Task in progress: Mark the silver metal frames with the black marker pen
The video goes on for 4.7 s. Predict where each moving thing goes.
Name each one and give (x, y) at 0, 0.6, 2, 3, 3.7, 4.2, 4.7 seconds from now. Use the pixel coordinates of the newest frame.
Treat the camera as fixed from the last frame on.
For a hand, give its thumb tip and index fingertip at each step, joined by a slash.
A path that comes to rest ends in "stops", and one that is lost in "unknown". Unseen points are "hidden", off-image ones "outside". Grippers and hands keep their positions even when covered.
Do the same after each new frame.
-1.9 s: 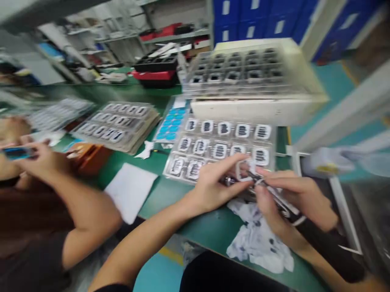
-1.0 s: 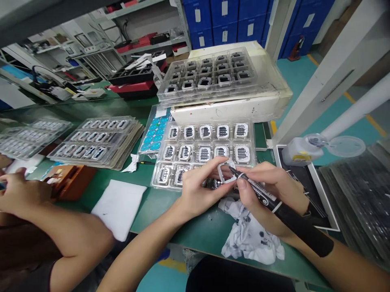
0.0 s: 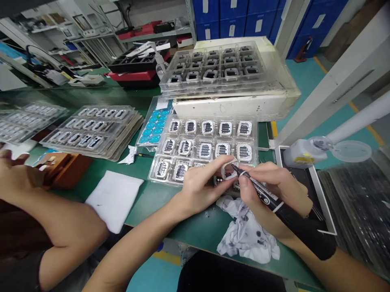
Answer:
black marker pen: (283, 211) (283, 209) (283, 206) (294, 207) (299, 202) (302, 201) (291, 194)
silver metal frame: (229, 170) (230, 171) (229, 170) (204, 146) (203, 148) stops
left hand: (234, 177)/(234, 160) (234, 178)/(234, 161) (235, 179)/(235, 159) (208, 152)/(205, 133) (230, 154)/(223, 143) (227, 152)/(225, 146) (225, 150)/(222, 141)
right hand: (240, 179)/(248, 178) (241, 177)/(250, 178) (242, 176)/(248, 178) (252, 174)/(260, 175) (258, 170)/(264, 173) (259, 169)/(267, 167) (258, 169)/(258, 171)

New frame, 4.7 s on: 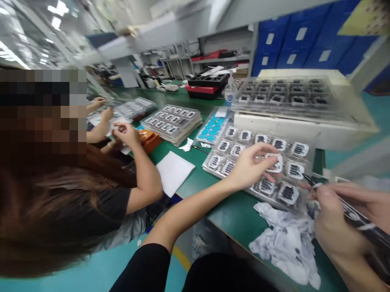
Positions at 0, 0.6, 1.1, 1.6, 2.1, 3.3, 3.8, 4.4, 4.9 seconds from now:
black marker pen: (350, 215) (347, 219) (345, 218) (344, 217) (341, 221) (344, 219) (347, 218) (350, 216) (350, 216)
silver metal frame: (274, 162) (287, 178) (286, 180) (287, 180) (287, 182) stops
left hand: (287, 159)/(276, 154) (289, 188)/(295, 170) (289, 187)/(293, 171) (287, 187)/(293, 172) (290, 189)/(292, 173) (290, 190)/(294, 174) (295, 194)/(296, 174) (294, 195)/(298, 174) (292, 192)/(296, 174)
right hand: (315, 184)/(313, 188) (305, 186)/(312, 189) (306, 185)/(310, 188) (305, 185)/(310, 189) (304, 186)/(309, 191) (306, 185)/(311, 190) (309, 185)/(311, 190) stops

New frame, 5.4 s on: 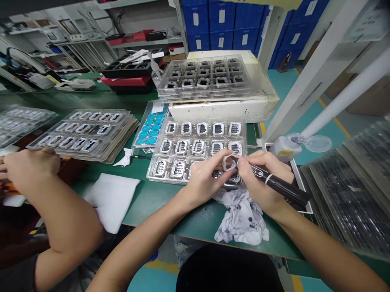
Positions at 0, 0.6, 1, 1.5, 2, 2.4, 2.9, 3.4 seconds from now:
black marker pen: (269, 178) (271, 179) (271, 178) (270, 179) (271, 177) (270, 178) (280, 201) (281, 207)
left hand: (234, 169)/(233, 153) (235, 170)/(235, 153) (236, 170)/(235, 154) (234, 168)/(234, 155) (234, 169)/(234, 154) (236, 170)/(234, 152) (242, 178)/(236, 153) (238, 178)/(236, 155)
right hand: (242, 159)/(244, 166) (243, 159)/(246, 165) (243, 159)/(247, 166) (241, 159)/(244, 165) (243, 159)/(246, 166) (242, 159)/(246, 167) (243, 171)/(248, 175) (242, 173)/(249, 177)

